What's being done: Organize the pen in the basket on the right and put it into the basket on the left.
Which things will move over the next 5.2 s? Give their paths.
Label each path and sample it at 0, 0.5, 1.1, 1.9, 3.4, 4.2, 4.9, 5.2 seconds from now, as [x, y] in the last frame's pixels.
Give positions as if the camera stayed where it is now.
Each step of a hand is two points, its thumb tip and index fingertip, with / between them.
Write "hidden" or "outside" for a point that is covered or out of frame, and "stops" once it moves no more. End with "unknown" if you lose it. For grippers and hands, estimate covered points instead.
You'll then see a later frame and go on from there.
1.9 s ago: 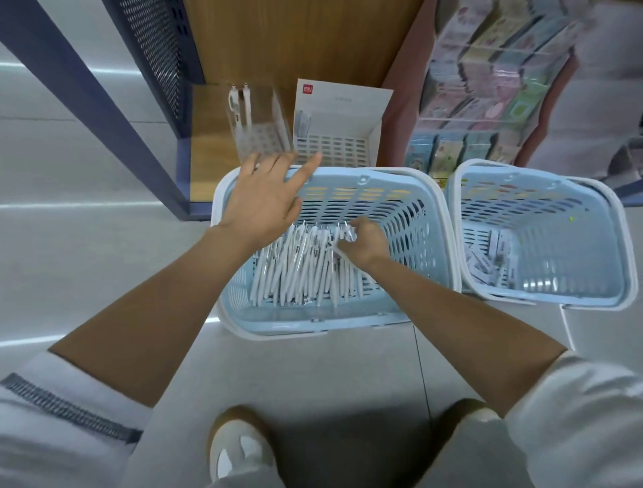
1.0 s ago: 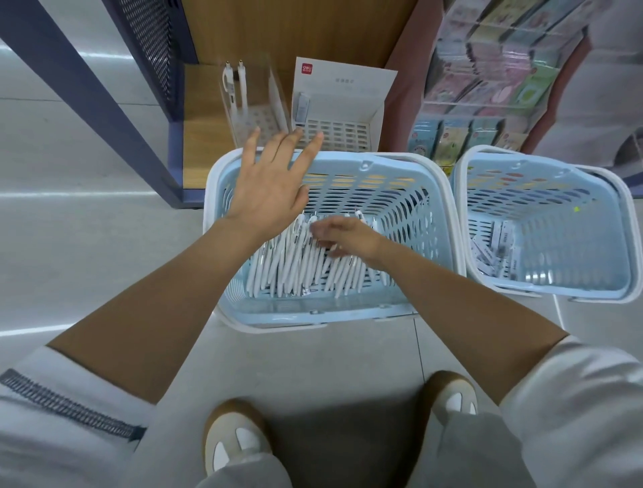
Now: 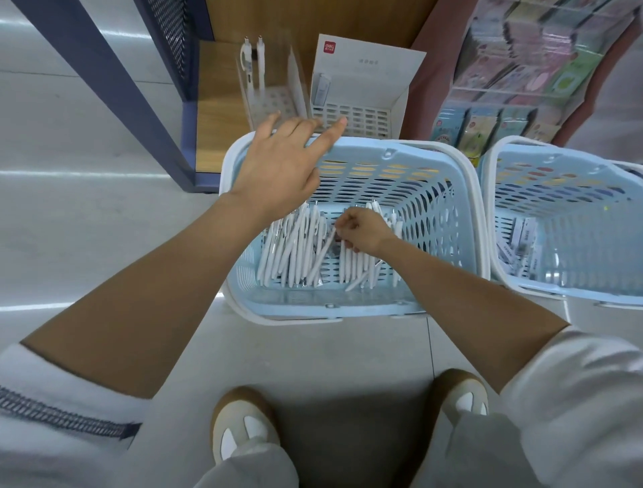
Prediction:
left hand: [312, 163]/[335, 116] [310, 153]/[331, 110] [294, 155]/[314, 117] [295, 155]/[316, 114] [284, 169]/[304, 129] [290, 180]/[297, 133] [287, 172]/[297, 130] [285, 171]/[296, 131]
right hand: [340, 231]/[337, 229] [326, 236]/[331, 234] [303, 238]/[332, 209] [325, 242]/[336, 230] [298, 239]/[313, 230] [295, 242]/[312, 228] [302, 222]/[305, 228] [295, 243]/[301, 236]

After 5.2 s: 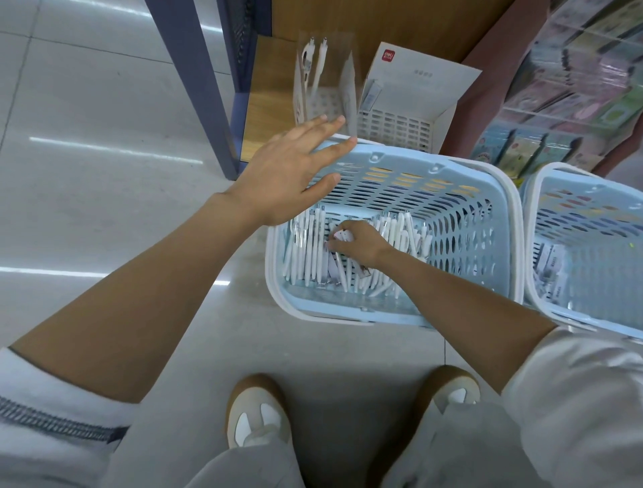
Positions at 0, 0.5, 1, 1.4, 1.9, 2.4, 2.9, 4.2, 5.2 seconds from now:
handful of small white refill cases: [341, 241] [341, 247] [349, 244] [331, 243] [329, 242] [333, 224] [337, 226] [364, 251] [558, 269]
left hand: [338, 171]/[352, 134] [338, 171]/[351, 134] [339, 169]/[353, 135] [340, 169]/[354, 135] [339, 169]/[353, 135] [339, 167]/[354, 134] [339, 168]/[354, 135] [341, 166]/[354, 137] [560, 207]/[564, 167]
right hand: [327, 242]/[332, 235] [324, 260]/[328, 244] [344, 247]/[348, 243] [318, 264]/[331, 251] [315, 263]/[340, 250] [317, 244]/[339, 228] [321, 247]/[338, 213] [345, 267]/[358, 265] [536, 267]/[547, 274]

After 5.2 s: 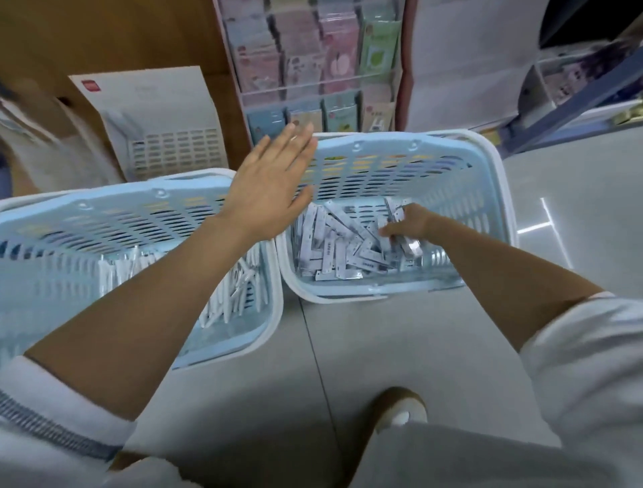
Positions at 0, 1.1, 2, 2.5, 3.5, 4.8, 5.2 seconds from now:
white pen: hidden hidden [397, 247] [401, 212] [174, 288] hidden hidden
left hand: [312, 182]/[311, 137] [323, 167]/[329, 131] [330, 158]/[332, 135] [305, 167]/[312, 134] [39, 223]/[66, 183] [87, 222]/[95, 176] [84, 221]/[96, 176]
right hand: [377, 233]/[394, 235] [414, 207]/[418, 200] [393, 224]/[387, 215] [394, 175]/[390, 169] [177, 268]/[163, 266] [199, 269]/[221, 250] [189, 256]/[185, 246]

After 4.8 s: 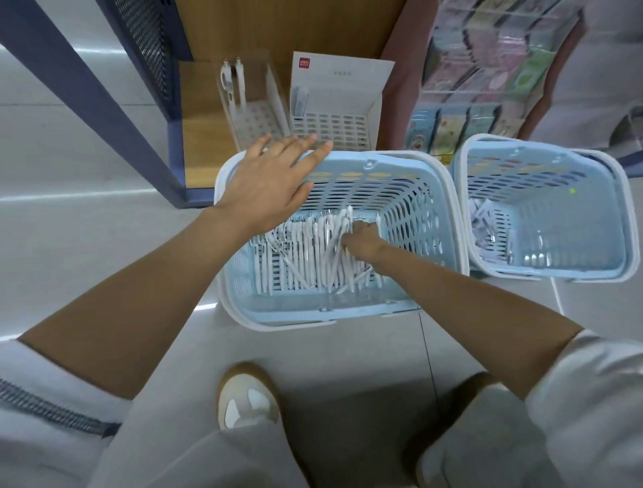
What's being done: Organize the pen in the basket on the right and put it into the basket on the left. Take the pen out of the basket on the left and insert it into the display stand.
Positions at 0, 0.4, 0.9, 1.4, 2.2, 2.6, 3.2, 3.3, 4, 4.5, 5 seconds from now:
bunch of white pens: hidden hidden hidden hidden hidden hidden hidden hidden [327, 262] [324, 258] [327, 242]
left hand: [307, 179]/[323, 141] [308, 178]/[322, 141] [334, 158]/[334, 141] [478, 189]/[475, 165] [476, 189]/[476, 173] [474, 189]/[472, 172] [457, 167]/[462, 131] [427, 161]/[430, 124] [296, 186]/[317, 148] [299, 181]/[320, 144] [300, 182]/[322, 142]
right hand: [343, 239]/[353, 226] [344, 225]/[335, 216] [353, 202]/[341, 203] [502, 184]/[495, 189] [468, 229]/[453, 220] [470, 233]/[457, 230] [487, 171]/[481, 183] [497, 139]/[491, 155] [310, 239]/[343, 224] [309, 248]/[327, 236] [311, 227]/[319, 216]

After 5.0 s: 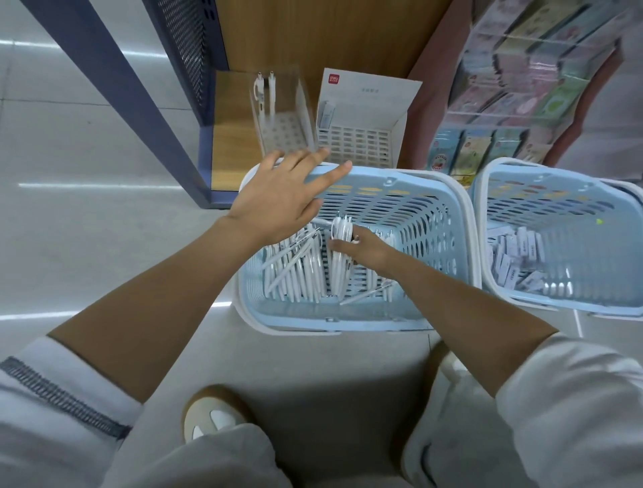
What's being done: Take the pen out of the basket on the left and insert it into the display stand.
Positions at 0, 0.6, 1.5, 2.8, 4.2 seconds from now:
bunch of white pens: [341, 254] [371, 143] [239, 71] stops
white pen: hidden hidden [305, 43] [282, 95] [275, 83]
left hand: [319, 194]/[344, 157] [377, 150]/[373, 142] [248, 92]/[253, 106] [249, 92]/[258, 111] [250, 84]/[252, 97]
right hand: [326, 237]/[334, 227] [352, 119]/[353, 127] [319, 14]/[319, 31] [283, 89]/[286, 82] [293, 67]/[296, 68]

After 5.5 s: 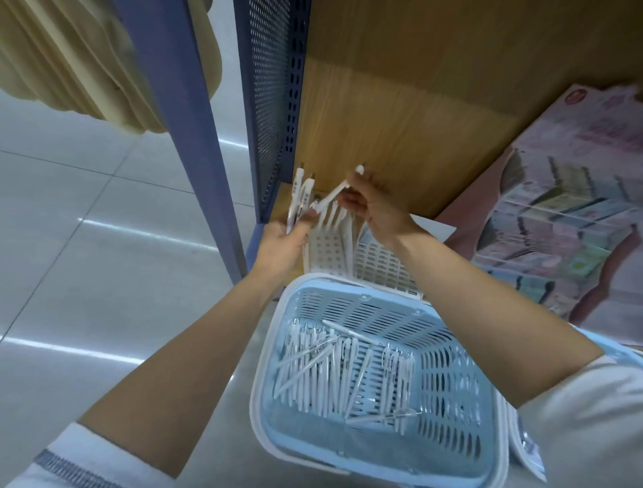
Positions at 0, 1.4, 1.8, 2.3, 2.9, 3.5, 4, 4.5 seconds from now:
bunch of white pens: [299, 199] [287, 212] [290, 211] [299, 202] [299, 206] hidden hidden hidden
white pen: [339, 188] [313, 217] [313, 218] [313, 218] [313, 218] hidden hidden hidden
white pen: [305, 199] [292, 212] [295, 211] [325, 205] [330, 218] hidden hidden hidden
white pen: [294, 198] [281, 211] [284, 209] [299, 202] [299, 206] [334, 204] [342, 214] [333, 219]
left hand: [312, 209]/[312, 226] [289, 226]/[299, 240] [293, 223]/[302, 238] [300, 215]/[312, 228] [298, 222]/[301, 231] [326, 221]/[332, 223] [314, 244]/[317, 199] [307, 247]/[317, 197]
right hand: [346, 177]/[346, 185] [317, 219]/[313, 218] [314, 210]/[313, 212] [337, 187]/[336, 196] [339, 212]/[337, 206] [333, 200]/[330, 208] [350, 205]/[345, 206] [339, 210]/[337, 209]

